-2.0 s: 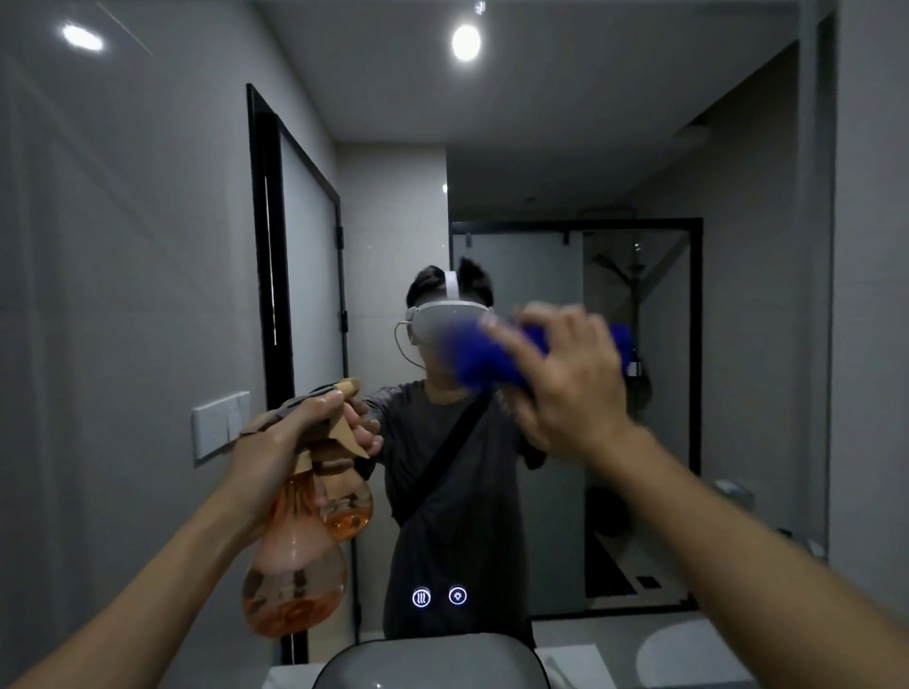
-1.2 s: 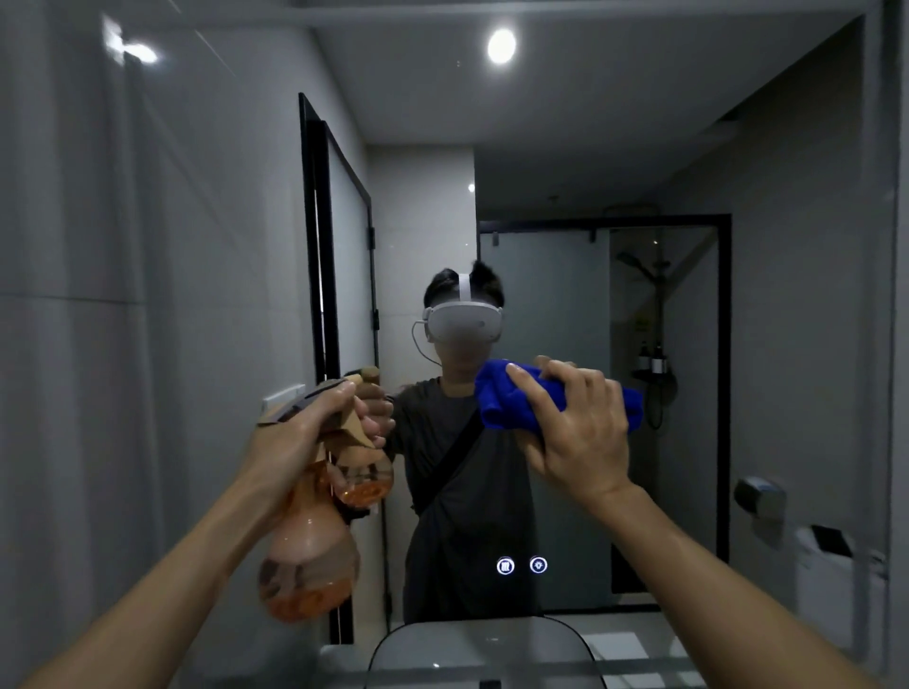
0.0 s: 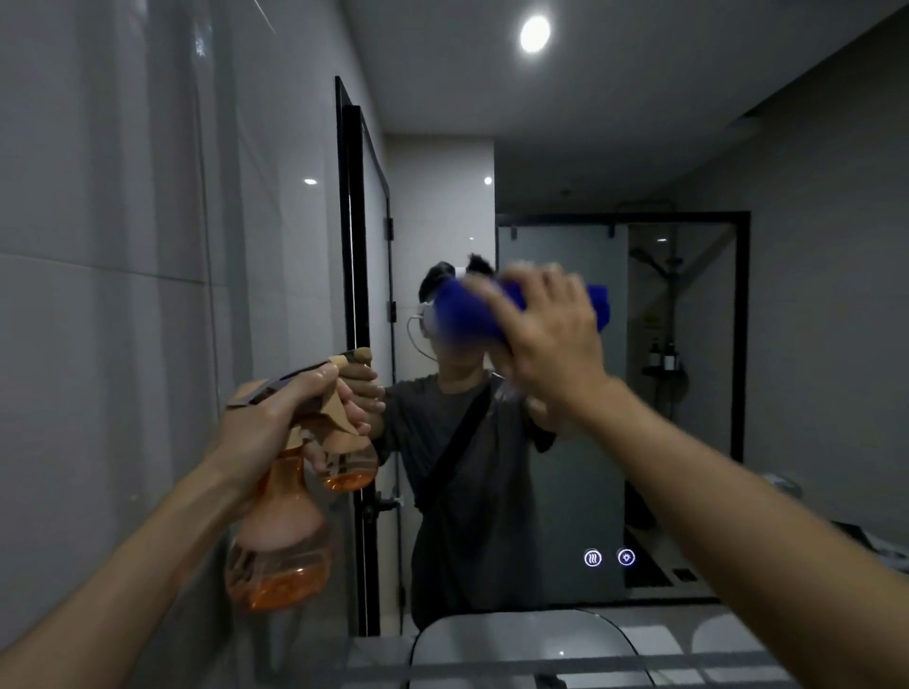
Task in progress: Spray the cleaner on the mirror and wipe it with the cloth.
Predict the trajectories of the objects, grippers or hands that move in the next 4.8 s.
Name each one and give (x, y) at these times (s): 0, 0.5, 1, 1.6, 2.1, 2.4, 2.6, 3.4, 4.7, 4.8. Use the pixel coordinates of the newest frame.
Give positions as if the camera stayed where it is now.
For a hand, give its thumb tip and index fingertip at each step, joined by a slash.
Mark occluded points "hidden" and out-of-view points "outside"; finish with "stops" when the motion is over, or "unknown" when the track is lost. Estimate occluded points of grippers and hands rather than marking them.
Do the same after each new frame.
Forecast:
orange spray bottle: (283, 514) (220, 560) (166, 591) (101, 672) (143, 634) (247, 638) (308, 640) (812, 649) outside outside
blue cleaning cloth: (518, 310) (437, 362) (415, 339) (289, 478) (298, 306) (356, 414) (436, 413) outside (830, 681) (847, 659)
left hand: (336, 370)/(355, 395) (265, 393)/(284, 421) (212, 395)/(234, 430) (169, 431)/(191, 459) (188, 414)/(211, 452) unknown
right hand: (481, 329)/(477, 271) (402, 377)/(398, 325) (379, 354)/(374, 299) (272, 516)/(228, 478) (267, 327)/(253, 272) (339, 437)/(309, 392) (414, 435)/(396, 382) (904, 438)/outside outside/(796, 656) outside/(826, 629)

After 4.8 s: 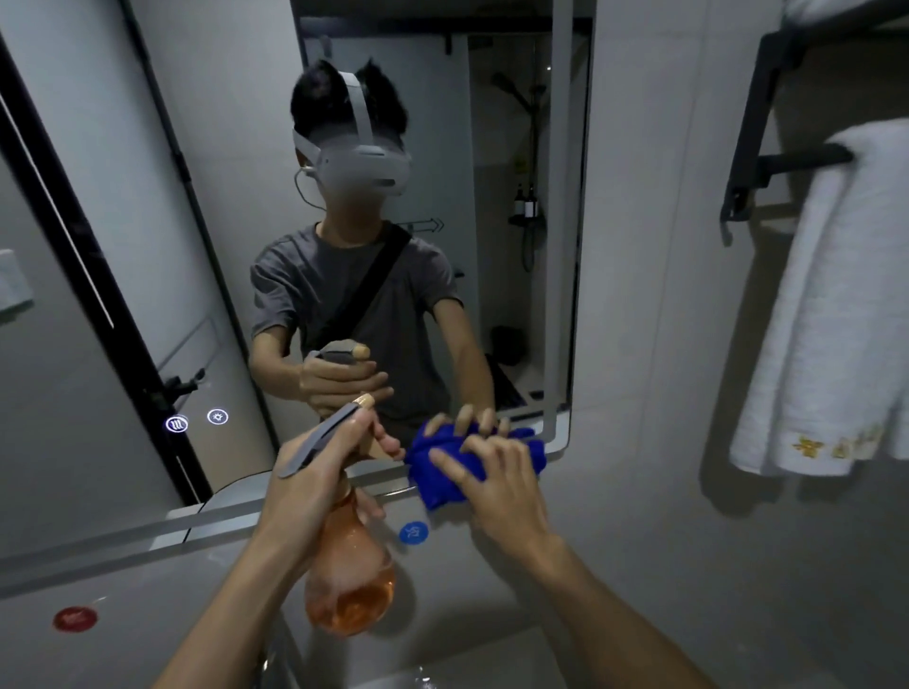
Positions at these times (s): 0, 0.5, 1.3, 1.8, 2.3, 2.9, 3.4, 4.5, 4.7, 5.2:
orange spray bottle: (348, 551) (375, 551) (244, 617) (82, 642) (87, 631) (108, 639) outside outside outside outside
blue cleaning cloth: (469, 460) (555, 354) (500, 279) (305, 474) (398, 318) (361, 489) (328, 284) (301, 322) (227, 411) (156, 460)
left hand: (368, 410)/(387, 426) (393, 416)/(413, 431) (286, 445)/(308, 479) (108, 471)/(147, 489) (116, 461)/(159, 480) (153, 468)/(183, 486) (61, 481)/(93, 517) outside/(32, 529) outside/(37, 528) outside
right hand: (469, 493)/(443, 442) (554, 368)/(583, 334) (485, 280)/(524, 236) (295, 493)/(257, 449) (392, 331)/(382, 276) (362, 523)/(317, 473) (316, 305)/(318, 232) (297, 340)/(300, 275) (219, 433)/(205, 371) (142, 473)/(97, 438)

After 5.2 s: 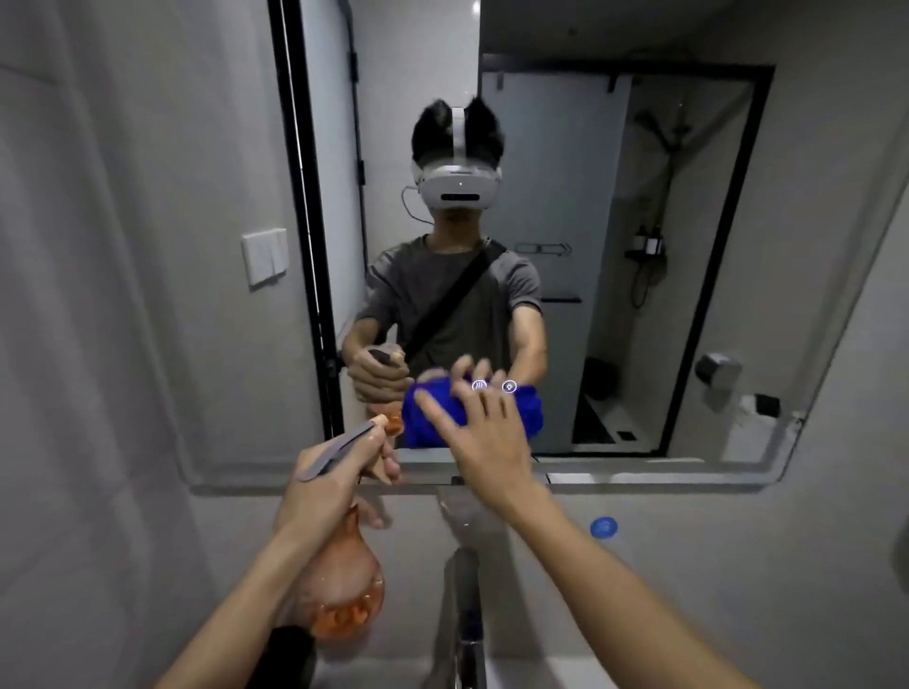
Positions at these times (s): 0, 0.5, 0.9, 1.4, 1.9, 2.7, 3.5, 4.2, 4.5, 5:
orange spray bottle: (342, 560) (299, 544) (265, 576) (230, 575) (182, 535) (138, 534) (74, 627) (41, 609) (61, 591) (57, 591)
blue cleaning cloth: (469, 412) (452, 302) (425, 463) (421, 447) (369, 313) (338, 236) (331, 464) (206, 269) (221, 423) (206, 328)
left hand: (383, 428)/(395, 454) (338, 412)/(353, 437) (309, 445)/(322, 456) (266, 436)/(282, 453) (215, 398)/(239, 415) (172, 383)/(201, 405) (131, 461)/(148, 469) (73, 445)/(108, 461) (84, 447)/(112, 441) (79, 441)/(113, 450)
right hand: (456, 420)/(431, 386) (446, 318)/(429, 258) (420, 504)/(385, 445) (411, 478)/(378, 425) (342, 335)/(341, 275) (319, 247)/(315, 183) (330, 498)/(284, 460) (182, 284)/(161, 225) (199, 448)/(166, 410) (187, 346)/(153, 301)

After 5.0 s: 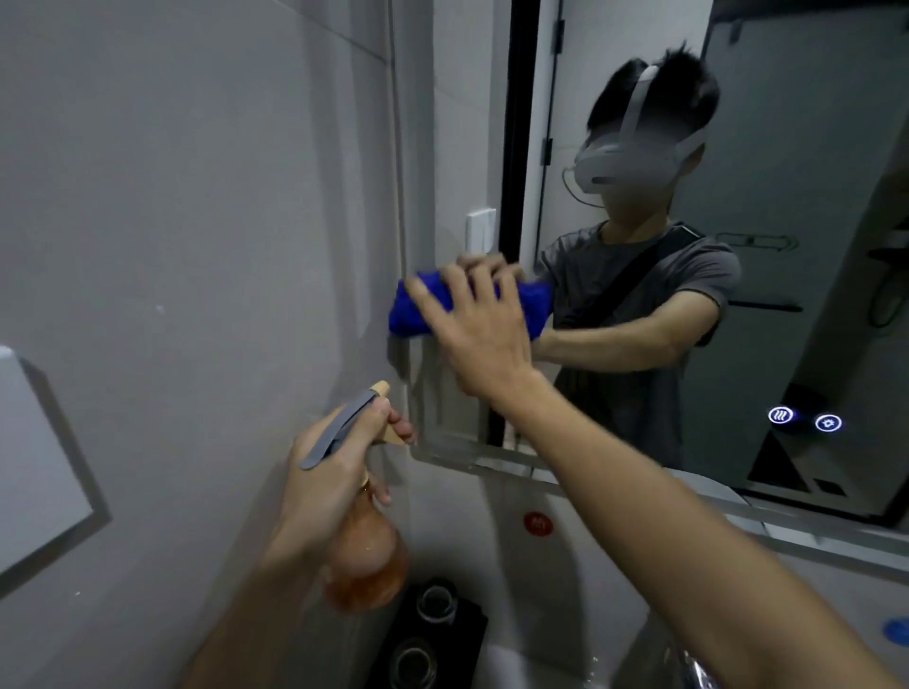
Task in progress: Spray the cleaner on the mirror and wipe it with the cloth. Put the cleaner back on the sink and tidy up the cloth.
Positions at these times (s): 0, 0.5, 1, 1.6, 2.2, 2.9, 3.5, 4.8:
orange spray bottle: (364, 537) (389, 557) (534, 603) outside outside outside outside outside
blue cleaning cloth: (469, 305) (491, 430) (648, 495) (903, 644) outside outside outside outside
left hand: (382, 401)/(400, 414) (404, 416)/(420, 437) (554, 459)/(563, 475) (725, 587)/(717, 592) outside outside outside outside
right hand: (450, 321)/(428, 274) (472, 462)/(437, 426) (635, 536)/(593, 487) (899, 663)/(867, 591) outside outside outside outside

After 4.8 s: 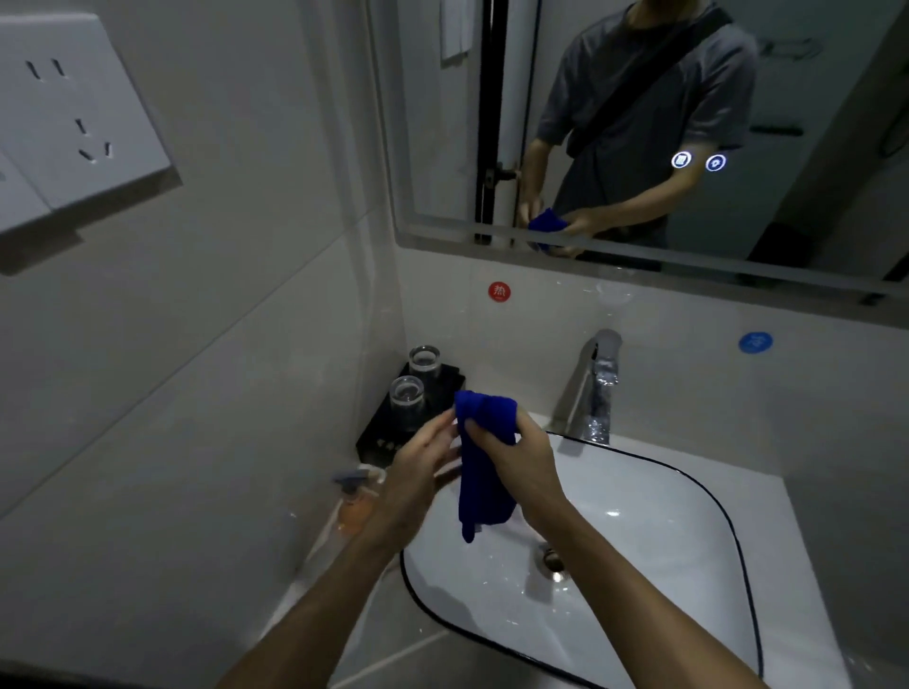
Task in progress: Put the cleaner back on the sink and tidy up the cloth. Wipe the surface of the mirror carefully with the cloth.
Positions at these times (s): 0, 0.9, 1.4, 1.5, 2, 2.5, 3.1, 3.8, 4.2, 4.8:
blue cleaning cloth: (486, 457) (600, 512) (598, 496) (599, 505) (631, 453) (765, 364) outside outside outside outside
left hand: (455, 433)/(465, 410) (579, 445)/(612, 458) (539, 431)/(572, 441) (541, 438)/(574, 457) (581, 452)/(603, 416) (670, 312)/(707, 337) outside outside outside outside
right hand: (469, 424)/(479, 413) (602, 476)/(607, 442) (666, 438)/(638, 436) (661, 446)/(632, 447) (699, 461)/(686, 400) (881, 359)/(854, 357) outside outside outside outside

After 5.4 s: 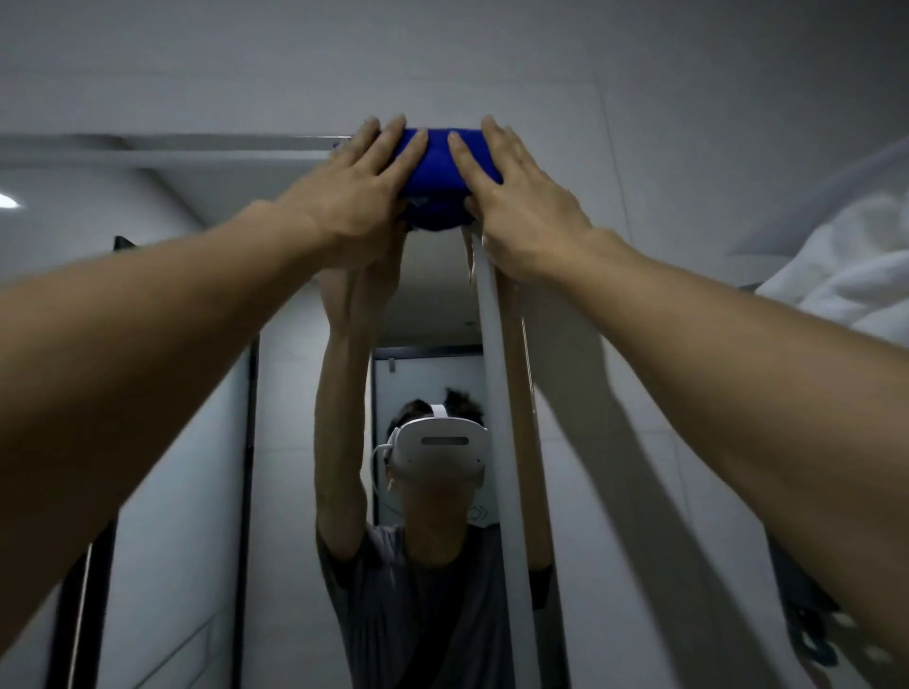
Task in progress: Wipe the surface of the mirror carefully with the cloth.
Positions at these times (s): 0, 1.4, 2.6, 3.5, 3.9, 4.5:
blue cleaning cloth: (438, 168) outside (492, 623) (446, 181) (389, 163) (275, 193)
left hand: (407, 203)/(417, 123) outside (409, 677)/(448, 617) (402, 217)/(429, 130) (340, 196)/(373, 106) (242, 243)/(244, 149)
right hand: (469, 195)/(459, 126) outside (573, 678)/(522, 587) (485, 204)/(464, 132) (414, 189)/(406, 111) (309, 229)/(292, 149)

